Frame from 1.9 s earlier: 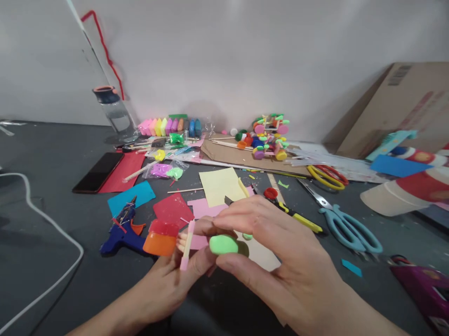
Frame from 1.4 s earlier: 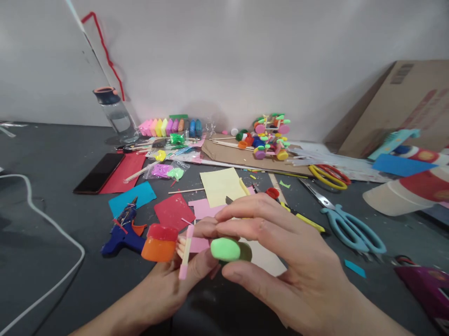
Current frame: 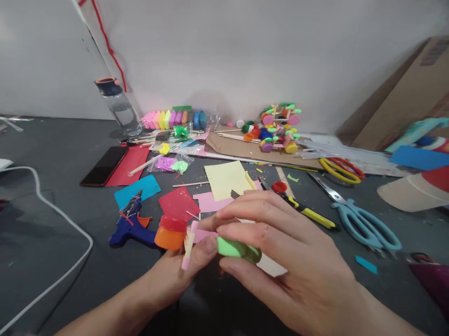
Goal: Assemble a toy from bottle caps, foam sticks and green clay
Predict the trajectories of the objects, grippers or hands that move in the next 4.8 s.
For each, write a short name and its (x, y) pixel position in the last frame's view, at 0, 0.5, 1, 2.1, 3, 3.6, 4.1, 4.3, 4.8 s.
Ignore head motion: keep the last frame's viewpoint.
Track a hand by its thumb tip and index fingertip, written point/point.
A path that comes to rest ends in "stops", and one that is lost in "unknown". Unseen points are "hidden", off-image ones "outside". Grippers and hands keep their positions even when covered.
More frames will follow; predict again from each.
toy of bottle caps, pink foam sticks and green clay: (206, 240) (202, 236) (203, 234) (205, 233) (198, 227) (203, 227) (202, 224) (207, 223) (206, 228)
left hand: (217, 231)/(236, 226) (205, 222)/(238, 226) (207, 225)/(238, 228) (214, 224)/(240, 227) (209, 220)/(235, 221) (199, 199)/(233, 214) (212, 199)/(225, 207) (220, 208)/(235, 214) (228, 232)/(222, 210)
right hand: (223, 251)/(215, 239) (225, 257)/(217, 228) (228, 248)/(215, 230) (227, 246)/(217, 227) (232, 241)/(225, 221) (217, 259)/(221, 211) (220, 240)/(213, 215) (223, 233)/(219, 218) (225, 242)/(224, 229)

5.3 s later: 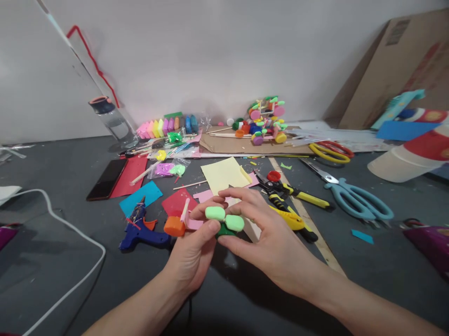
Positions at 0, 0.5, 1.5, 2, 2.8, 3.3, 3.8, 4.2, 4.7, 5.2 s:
toy of bottle caps, pink foam sticks and green clay: (203, 222) (203, 223) (236, 205) (239, 263) (237, 258) (236, 248) (238, 246) (240, 246) (235, 243) (235, 247)
left hand: (222, 218)/(219, 210) (223, 221)/(219, 208) (232, 223)/(230, 212) (247, 246)/(261, 277) (250, 242)/(262, 259) (250, 232)/(256, 245) (254, 234)/(249, 260) (253, 235)/(249, 257) (248, 230)/(254, 240) (249, 230)/(256, 243)
right hand: (225, 231)/(218, 219) (223, 230)/(218, 219) (253, 212)/(250, 196) (259, 258)/(245, 235) (251, 226)/(240, 220) (246, 220)/(234, 207) (247, 219)/(232, 207) (246, 216)/(233, 209) (249, 209)/(232, 203) (244, 218)/(229, 197)

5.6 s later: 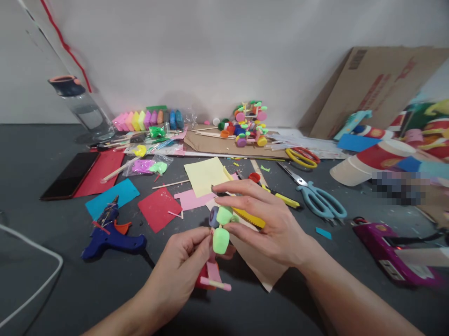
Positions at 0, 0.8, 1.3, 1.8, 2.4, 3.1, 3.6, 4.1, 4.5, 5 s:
toy of bottle caps, pink foam sticks and green clay: (215, 249) (216, 245) (208, 241) (206, 238) (202, 229) (217, 231) (203, 230) (224, 237) stops
small lump of green clay: hidden hidden hidden hidden (238, 222) (244, 206) (261, 206) (285, 250) (288, 237) (283, 232)
left hand: (229, 235)/(233, 253) (227, 231)/(228, 249) (215, 225)/(224, 233) (219, 224)/(214, 241) (214, 215)/(214, 220) (221, 224)/(216, 216) (209, 228)/(205, 218) (238, 238)/(241, 214) (271, 232)/(281, 215) (285, 250)/(287, 215)
right hand: (226, 221)/(215, 206) (225, 218)/(213, 207) (232, 207)/(211, 193) (211, 231)/(204, 184) (242, 189)/(237, 194) (240, 204)/(234, 198) (250, 203)/(239, 196) (271, 226)/(254, 220) (280, 220)/(256, 222) (285, 223)/(255, 223)

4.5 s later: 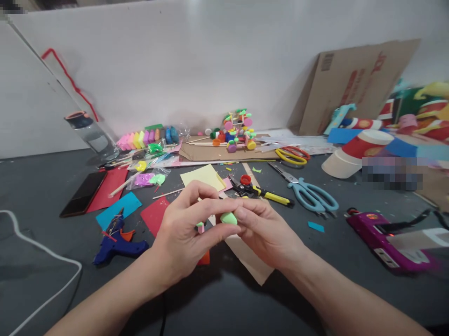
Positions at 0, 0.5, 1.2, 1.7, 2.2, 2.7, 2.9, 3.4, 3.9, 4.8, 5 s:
small lump of green clay: (229, 218) (229, 216) (233, 203) (233, 206) (233, 205) (235, 206) (237, 209) (222, 200) (236, 208) (234, 205) (232, 206)
left hand: (236, 221)/(240, 207) (245, 234)/(246, 206) (238, 217)/(260, 198) (238, 217)/(254, 200) (239, 217)/(252, 200) (239, 218)/(254, 199) (238, 222)/(257, 201) (227, 208)/(232, 201) (236, 205)/(243, 205) (232, 200)/(234, 213) (233, 203)/(235, 214)
right hand: (234, 209)/(221, 214) (236, 211)/(223, 216) (238, 204)/(219, 207) (236, 205)/(222, 212) (234, 208)/(222, 215) (237, 206)/(223, 213) (233, 210)/(222, 216) (245, 202)/(237, 190) (237, 218)/(223, 200) (234, 219)/(225, 201) (232, 218)/(223, 201)

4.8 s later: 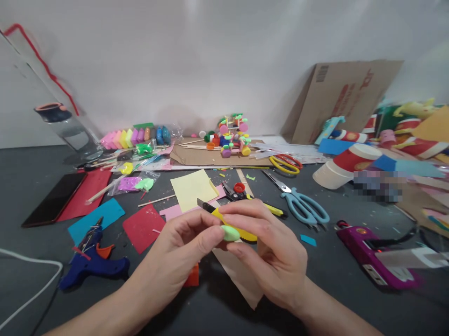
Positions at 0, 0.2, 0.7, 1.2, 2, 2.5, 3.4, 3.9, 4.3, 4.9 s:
small lump of green clay: (231, 233) (230, 235) (225, 236) (225, 239) (229, 248) (226, 243) (231, 236) (228, 240) (228, 247) (226, 245)
left hand: (228, 221)/(229, 237) (229, 226)/(231, 238) (231, 230)/(232, 241) (231, 233)/(239, 239) (235, 243)/(233, 257) (238, 244)/(241, 248) (234, 230)/(245, 235) (236, 235)/(238, 247) (239, 241)/(250, 240) (236, 238)/(244, 237)
right hand: (229, 243)/(220, 224) (227, 243)/(218, 224) (228, 247)/(215, 222) (224, 248)/(214, 224) (229, 263)/(211, 235) (232, 269)/(212, 231) (223, 246)/(218, 221) (219, 260)/(212, 222) (219, 270)/(209, 228) (215, 264)/(207, 222)

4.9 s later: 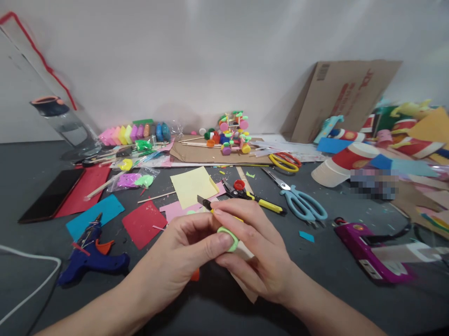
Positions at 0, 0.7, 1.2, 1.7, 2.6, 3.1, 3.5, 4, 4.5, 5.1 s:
left hand: (238, 232)/(246, 231) (244, 236)/(260, 228) (245, 237)/(262, 233) (242, 235)/(254, 232) (240, 231)/(246, 235) (241, 232)/(246, 230) (242, 239)/(247, 238) (240, 233)/(244, 239) (240, 229)/(243, 234) (245, 234)/(252, 233)
right hand: (218, 257)/(210, 216) (222, 248)/(217, 219) (222, 251)/(215, 220) (219, 255)/(213, 215) (216, 256)/(211, 213) (219, 266)/(209, 212) (220, 267)/(208, 214) (220, 265)/(208, 209) (219, 265)/(211, 213) (224, 260)/(204, 218)

